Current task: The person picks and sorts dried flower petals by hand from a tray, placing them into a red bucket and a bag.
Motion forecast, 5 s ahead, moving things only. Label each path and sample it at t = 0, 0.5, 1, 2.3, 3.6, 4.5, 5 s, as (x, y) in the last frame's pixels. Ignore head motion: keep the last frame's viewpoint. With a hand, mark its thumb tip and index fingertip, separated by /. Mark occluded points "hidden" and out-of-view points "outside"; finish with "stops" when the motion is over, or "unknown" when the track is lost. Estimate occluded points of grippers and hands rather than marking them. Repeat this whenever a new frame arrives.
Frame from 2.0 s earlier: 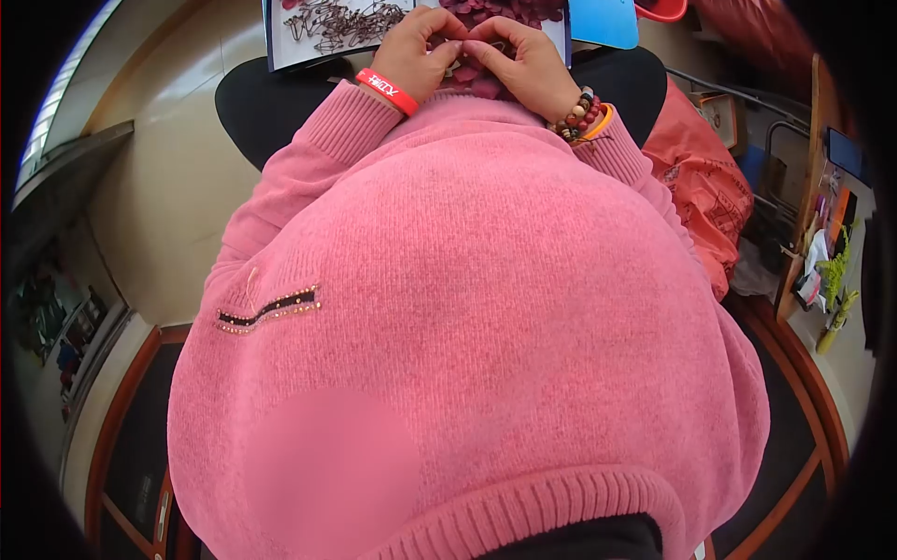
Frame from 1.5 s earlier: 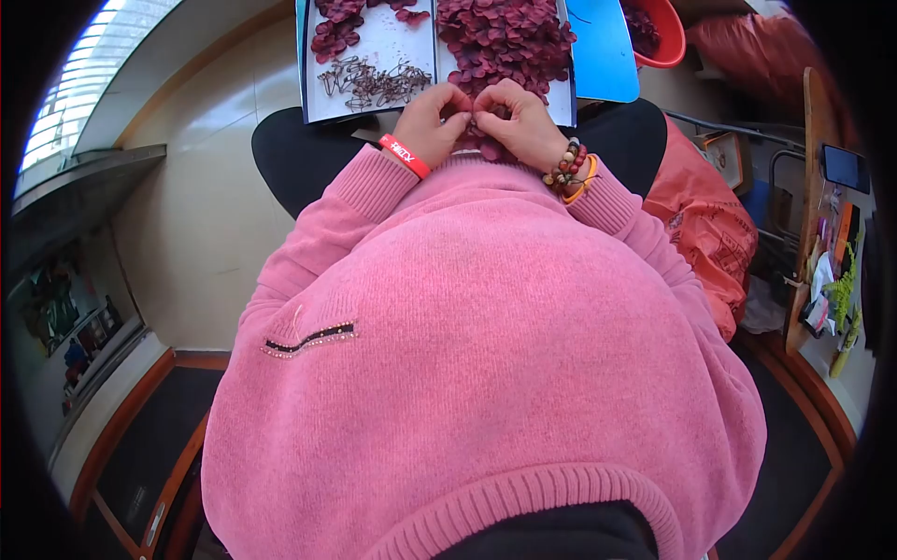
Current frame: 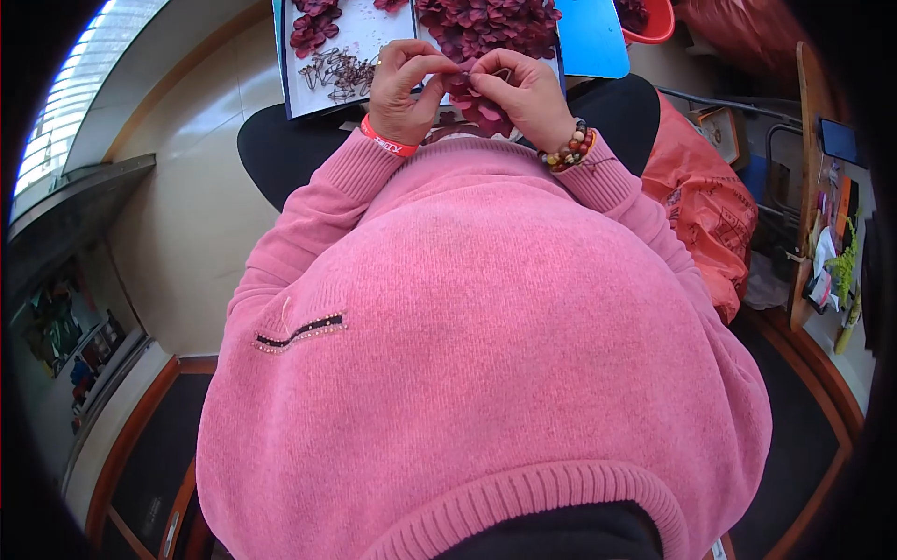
burgundy flower cluster: (474, 101) (469, 108) (471, 103) (480, 88) (469, 78) (476, 65) (529, 15)
left hand: (438, 76)/(455, 65) (453, 64)/(460, 75) (456, 69)/(458, 71) (450, 67)/(450, 58) (436, 75)/(459, 84) (458, 75)/(455, 64) (378, 70)/(374, 62)
right hand: (476, 78)/(473, 80) (475, 87)/(478, 84) (473, 86)/(474, 79) (486, 74)/(476, 62) (490, 70)/(477, 63) (500, 68)/(489, 81) (558, 25)/(546, 30)

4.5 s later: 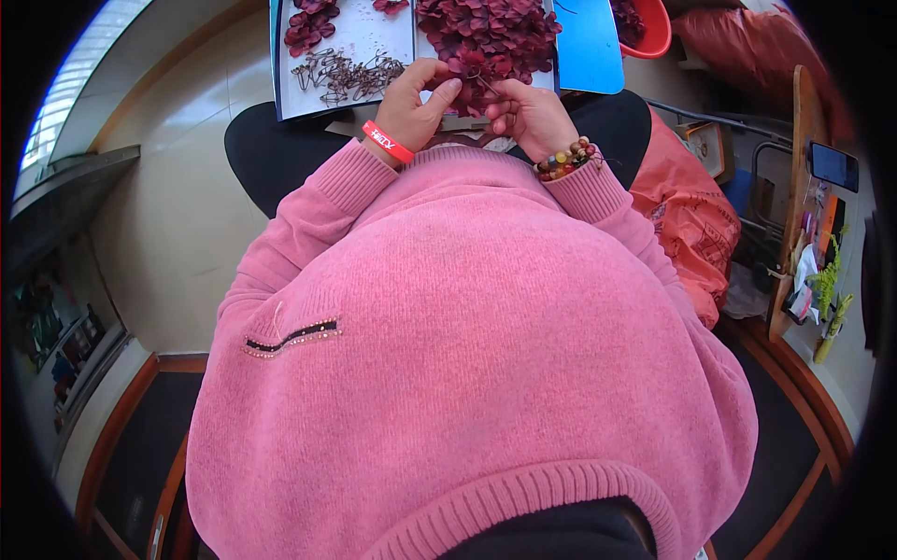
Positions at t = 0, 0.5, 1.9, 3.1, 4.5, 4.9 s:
burgundy flower cluster: (475, 78) (532, 29) hidden hidden hidden hidden
brown branched stem with burgundy petals: hidden (371, 70) (411, 53) (444, 82) (459, 114) (469, 105)
left hand: (456, 88)/(454, 76) (375, 76)/(370, 67) (408, 66)/(408, 60) (434, 68)/(435, 62) (451, 101)/(451, 104) (451, 85)/(453, 81)
right hand: (499, 83)/(486, 95) (560, 42)/(547, 46) (416, 61)/(418, 56) (452, 77)/(453, 75) (463, 112)/(462, 114) (476, 119)/(476, 120)

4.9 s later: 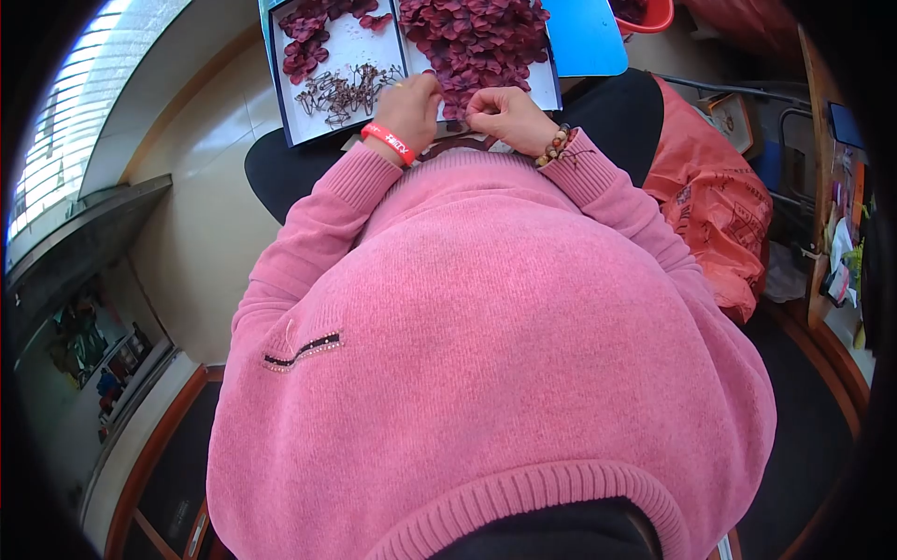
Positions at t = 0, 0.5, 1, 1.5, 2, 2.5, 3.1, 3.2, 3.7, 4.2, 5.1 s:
brown branched stem with burgundy petals: (460, 109) (466, 104) (470, 93) (475, 86) (474, 84) (475, 87) (471, 81) (471, 78) (473, 73) (461, 80) (461, 95)
left hand: (439, 92)/(440, 88) (433, 79)/(421, 72) (450, 84)/(438, 75) (455, 67)/(455, 58) (449, 70)/(447, 67) (458, 73)/(458, 68) (454, 79)/(457, 71) (455, 78)/(456, 69) (463, 93)/(466, 81) (461, 93)/(447, 71) (449, 89)/(451, 76)
right hand: (469, 122)/(470, 123) (476, 105)/(476, 105) (472, 83)/(472, 81) (481, 78)/(483, 77) (479, 75)/(479, 74) (477, 81)/(480, 77) (474, 79)/(479, 73) (473, 75)/(477, 70) (477, 73)/(478, 63) (481, 70)/(477, 65) (469, 95)/(466, 90)

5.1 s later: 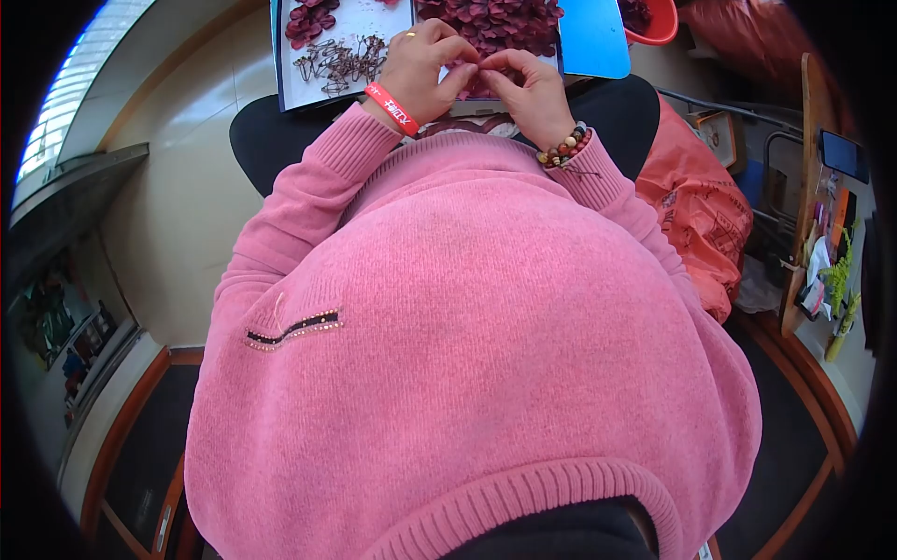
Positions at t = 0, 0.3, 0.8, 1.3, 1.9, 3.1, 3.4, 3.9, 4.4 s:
brown branched stem with burgundy petals: (478, 73) (481, 58) (487, 83) (496, 106) (498, 115) (483, 81) (485, 78) (497, 59) (499, 62)
left hand: (468, 65)/(472, 52) (474, 52)/(473, 43) (472, 79)/(462, 70) (461, 75)/(456, 75) (477, 81)/(458, 78) (470, 66)/(474, 65) (476, 73)/(479, 67) (480, 70)/(481, 54) (477, 71)/(487, 60)
right hand: (485, 75)/(483, 70) (486, 55)/(486, 49) (499, 79)/(499, 77) (502, 98)/(504, 99) (504, 110)/(504, 110) (490, 74)/(491, 72) (491, 76)/(491, 70) (497, 59)/(494, 48) (500, 63)/(499, 53)

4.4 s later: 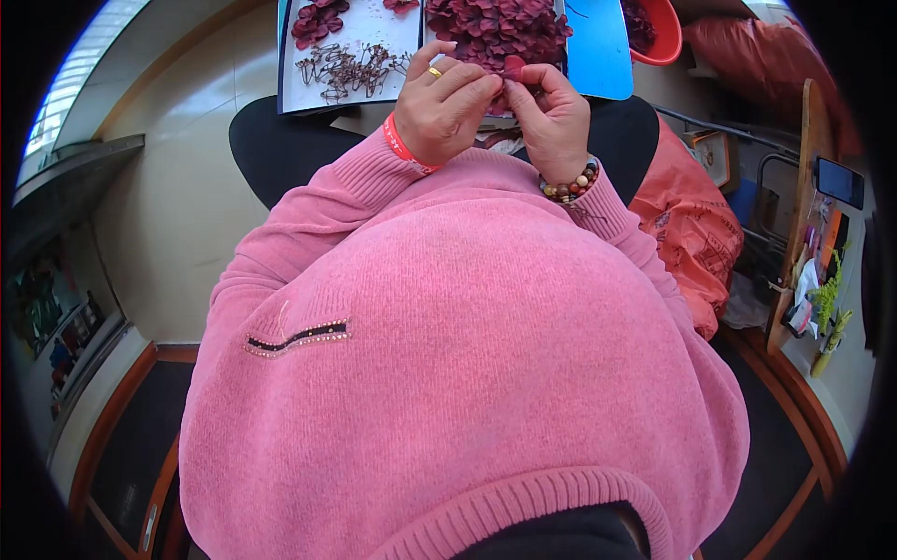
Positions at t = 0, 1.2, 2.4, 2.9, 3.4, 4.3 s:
brown branched stem with burgundy petals: (509, 84) (484, 99) (482, 107) (487, 109) (505, 92) (488, 85)
left hand: (486, 91)/(497, 81) (476, 89)/(479, 87) (460, 72)/(462, 69) (482, 95)/(481, 90) (476, 48)/(472, 42) (465, 53)/(460, 57)
right hand: (509, 84)/(508, 74) (490, 89)/(494, 81) (494, 101)/(492, 92) (491, 102)/(486, 100) (517, 94)/(517, 95) (498, 85)/(497, 86)

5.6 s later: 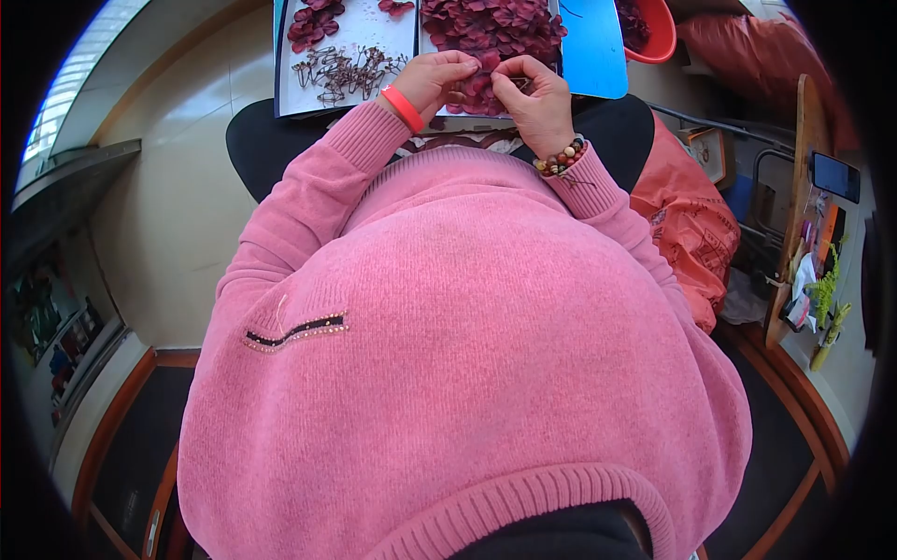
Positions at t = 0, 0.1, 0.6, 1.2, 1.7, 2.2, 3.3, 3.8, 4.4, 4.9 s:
brown branched stem with burgundy petals: (486, 88) (486, 87) (486, 86) (491, 80) (500, 80) (498, 79) (497, 98) (479, 91) (489, 112) (494, 105)
left hand: (472, 63)/(478, 68) (472, 66)/(478, 70) (481, 73)/(485, 73) (476, 75)/(483, 67) (483, 85)/(495, 76) (477, 76)/(480, 67) (489, 102)/(496, 88) (473, 84)/(472, 78) (481, 98)/(480, 96) (488, 56)/(462, 42)
right hand: (495, 78)/(496, 78) (496, 77)/(497, 77) (497, 80)/(500, 75) (497, 82)/(498, 74) (503, 77)/(506, 68) (505, 72)/(502, 60) (501, 83)/(490, 84) (484, 83)/(482, 69) (494, 101)/(489, 101) (507, 105)/(507, 103)

